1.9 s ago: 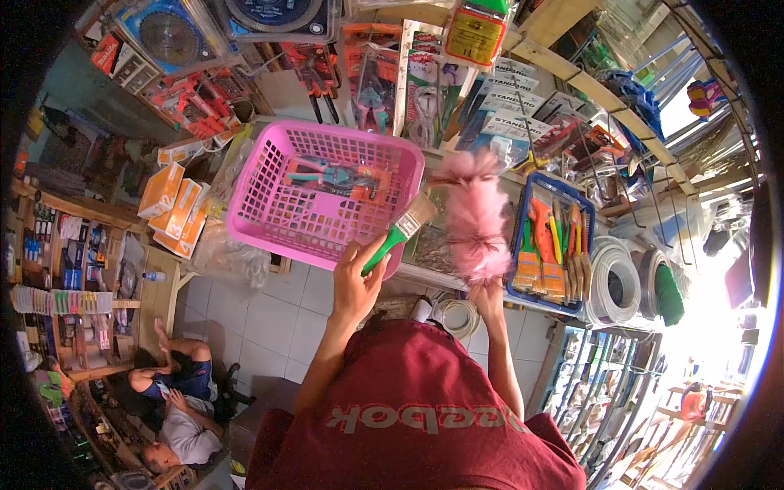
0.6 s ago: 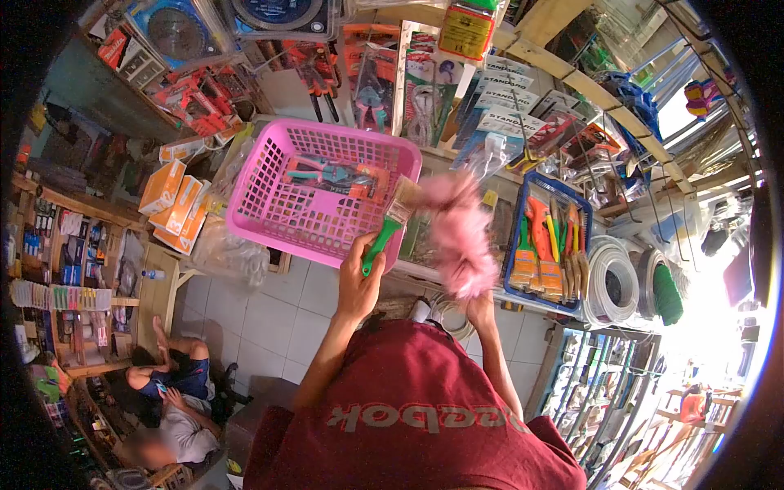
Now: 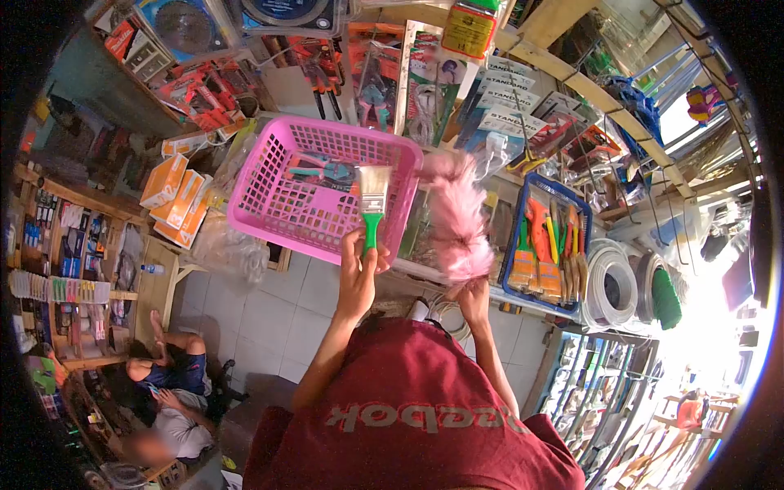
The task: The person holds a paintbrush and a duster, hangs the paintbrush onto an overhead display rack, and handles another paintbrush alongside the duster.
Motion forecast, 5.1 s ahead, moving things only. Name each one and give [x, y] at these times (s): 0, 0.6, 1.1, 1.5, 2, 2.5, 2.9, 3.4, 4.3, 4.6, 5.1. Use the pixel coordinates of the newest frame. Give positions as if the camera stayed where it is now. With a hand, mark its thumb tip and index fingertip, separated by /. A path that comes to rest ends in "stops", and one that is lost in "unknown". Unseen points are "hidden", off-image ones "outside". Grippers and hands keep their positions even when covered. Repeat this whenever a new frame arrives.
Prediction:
green-handled paintbrush: [372, 213] [375, 215] [397, 205] [380, 209] [374, 205] [371, 188] [383, 200] [394, 180] [387, 199] [387, 203] [379, 227]
pink feather duster: [458, 223] [468, 225] [443, 245] [453, 228] [433, 233] [415, 248] [447, 230] [427, 247] [441, 238] [444, 235] [436, 254]
left hand: [374, 249]/[371, 233] [402, 250]/[386, 217] [421, 247]/[412, 219] [405, 242]/[398, 220] [398, 242]/[393, 213] [393, 236]/[392, 209] [394, 233]/[396, 209] [396, 235]/[398, 214] [398, 229]/[396, 212] [401, 228]/[399, 219] [403, 234]/[384, 208]
right hand: [460, 284]/[457, 283] [464, 287]/[464, 277] [461, 299]/[460, 291] [463, 290]/[458, 281] [456, 293]/[450, 290] [452, 293]/[451, 283] [454, 289]/[452, 282] [455, 293]/[449, 286] [462, 296]/[461, 299] stops

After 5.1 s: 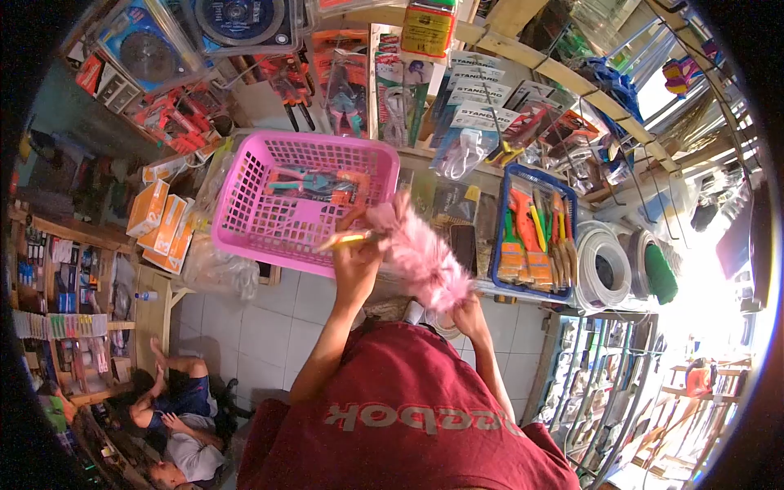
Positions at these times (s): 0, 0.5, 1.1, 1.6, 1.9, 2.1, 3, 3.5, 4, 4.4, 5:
green-handled paintbrush: [359, 236] [357, 228] [359, 227] [367, 223] [372, 226] [373, 225] [385, 233] [391, 247] [403, 263] [388, 291] [388, 261]
pink feather duster: [421, 256] [433, 251] [421, 257] [456, 230] [451, 238] [449, 232] [451, 237] [443, 261] [475, 245] [449, 274] [451, 240]
left hand: [384, 241]/[362, 217] [360, 238]/[353, 225] [360, 235]/[349, 235] [369, 233]/[360, 232] [372, 236]/[367, 233] [374, 235]/[368, 232] [385, 247]/[378, 233] [391, 256]/[385, 243] [397, 274]/[394, 263] [387, 285]/[393, 271] [374, 273]/[386, 258]
right hand: [451, 297]/[448, 293] [456, 299]/[450, 297] [456, 297]/[452, 294] [461, 293]/[457, 289] [461, 292]/[457, 284] [465, 294]/[463, 290] [468, 304]/[462, 296] [479, 302]/[476, 292] [487, 310]/[481, 301] [483, 310]/[478, 295] [481, 296]/[476, 287]

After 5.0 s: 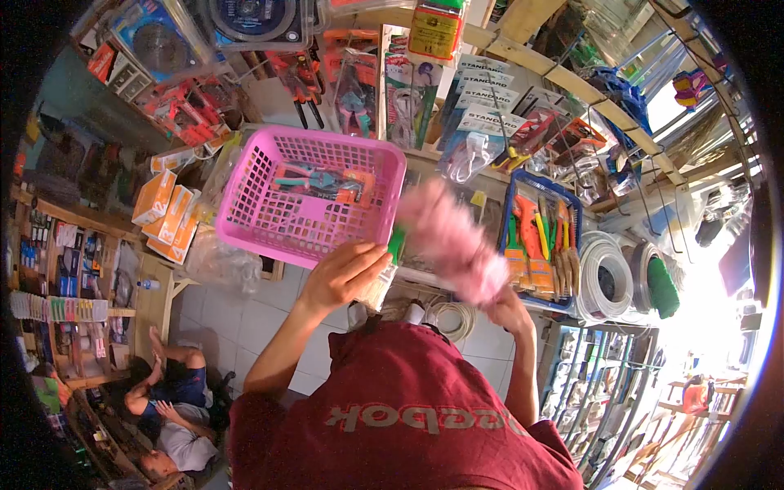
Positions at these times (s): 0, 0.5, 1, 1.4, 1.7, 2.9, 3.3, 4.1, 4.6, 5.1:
green-handled paintbrush: [388, 261] [378, 236] [364, 239] [367, 248] [366, 259] [362, 216] [357, 211] [359, 215] [367, 212] [385, 207]
pink feather duster: [453, 244] [457, 222] [436, 242] [443, 247] [441, 257] [432, 250] [448, 235] [455, 224] [436, 235] [425, 258]
left hand: [374, 272]/[387, 258] [364, 256]/[375, 243] [352, 254]/[365, 239] [357, 260]/[368, 246] [360, 259]/[371, 246] [361, 230]/[348, 220] [358, 229]/[352, 217] [360, 229]/[349, 216] [353, 226]/[362, 219] [366, 217]/[371, 223]
right hand: [481, 301]/[476, 292] [482, 293]/[482, 296] [473, 300]/[472, 296] [478, 308]/[476, 300] [478, 312]/[477, 300] [465, 294]/[462, 284] [456, 298]/[452, 294] [458, 295]/[453, 293] [464, 293]/[462, 290] [466, 293]/[463, 281]

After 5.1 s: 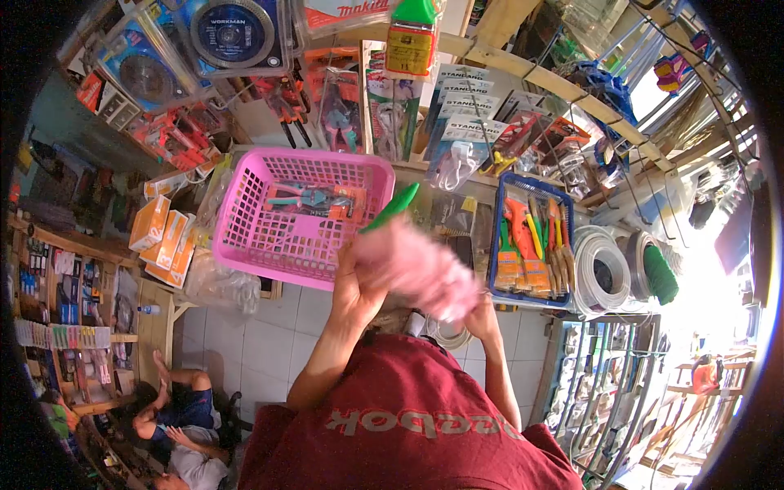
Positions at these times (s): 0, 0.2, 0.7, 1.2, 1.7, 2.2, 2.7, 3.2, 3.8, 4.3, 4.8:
green-handled paintbrush: [375, 223] [369, 231] [350, 219] [331, 183] outside outside outside [406, 8] [416, 10] stops
pink feather duster: [419, 268] [446, 254] [445, 244] [428, 264] [406, 291] [411, 280] [411, 277] [401, 279] [378, 291] [375, 307] [412, 316]
left hand: [357, 233]/[363, 239] [352, 242]/[361, 239] [349, 225]/[342, 211] [328, 236]/[317, 172] [393, 50]/outside outside outside [370, 97]/[406, 25] [359, 129]/[397, 64] [486, 302]/[504, 296] [529, 231]/[537, 230]
right hand: [463, 299]/[458, 287] [462, 301]/[459, 288] [452, 303]/[450, 287] [442, 310]/[439, 296] [446, 321]/[444, 314] [454, 310]/[451, 303] [452, 308]/[452, 303] [443, 315]/[443, 313] [424, 328]/[426, 325] [414, 346]/[416, 338] [452, 333]/[448, 326]

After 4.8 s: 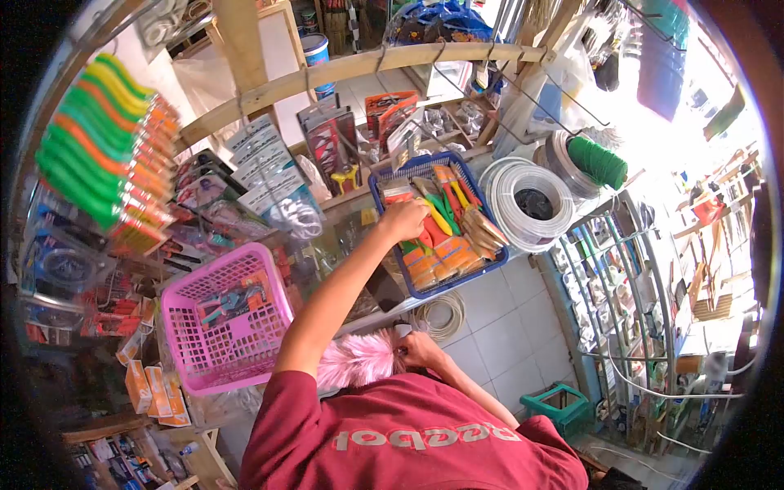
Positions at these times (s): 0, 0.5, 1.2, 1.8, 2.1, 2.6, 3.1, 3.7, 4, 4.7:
pink feather duster: [356, 360] [392, 343] [376, 358] [358, 285] [340, 301] [335, 325] [354, 250] [377, 223] [369, 229] [361, 233]
red-handled paintbrush: hidden hidden [365, 245] [279, 329] [266, 336] [272, 355] [318, 366] [326, 346] stops
left hand: [418, 221]/[426, 213] [448, 194]/[455, 192] [369, 252]/[375, 234] [269, 330]/[274, 305] [256, 337]/[258, 314] [258, 343]/[273, 323] [310, 369]/[333, 349] [320, 373]/[333, 373] [319, 368]/[335, 369] [321, 365]/[338, 367]
right hand: [402, 355]/[396, 349] [430, 341]/[424, 335] [438, 345]/[438, 336] [406, 319]/[396, 305] [388, 314]/[379, 292] [380, 324]/[376, 308] [366, 322]/[369, 330] [358, 303]/[365, 307] [356, 302]/[362, 308] [361, 309]/[362, 304]

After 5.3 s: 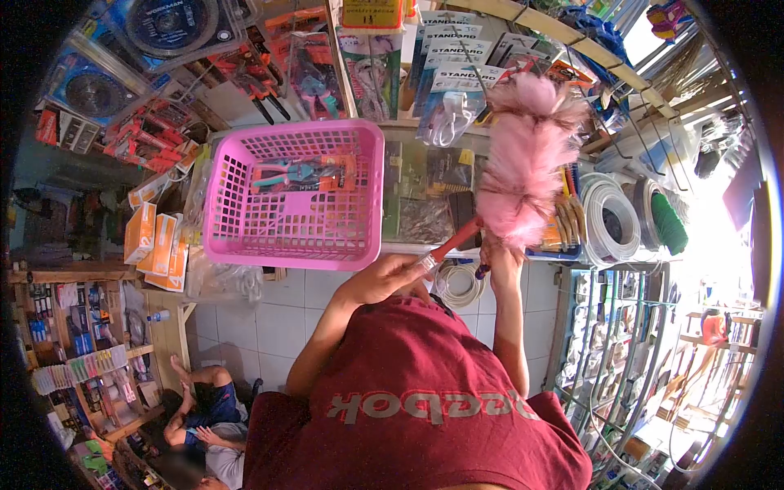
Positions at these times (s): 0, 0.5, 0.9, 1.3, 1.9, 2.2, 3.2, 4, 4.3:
pink feather duster: [527, 164] [500, 191] [464, 218] [434, 226] [441, 226] [428, 242] [408, 241] [407, 253] [413, 249]
red-handled paintbrush: [441, 252] [407, 222] [400, 230] [423, 174] [426, 177] [420, 193] [391, 203] [393, 209] [361, 244]
left hand: [424, 269]/[431, 280] [395, 245]/[406, 255] [393, 246]/[404, 252] [391, 241]/[404, 248] [389, 249]/[401, 253] [388, 257]/[394, 255] [358, 247]/[353, 242] [359, 257]/[355, 250] [363, 251]/[356, 247]
right hand: [491, 228]/[489, 233] [491, 251]/[496, 236] [483, 254]/[487, 237] [470, 253]/[470, 237] [471, 251]/[477, 231] [477, 248]/[476, 235] [450, 265]/[453, 256] [442, 286]/[443, 277] [442, 289]/[443, 274]

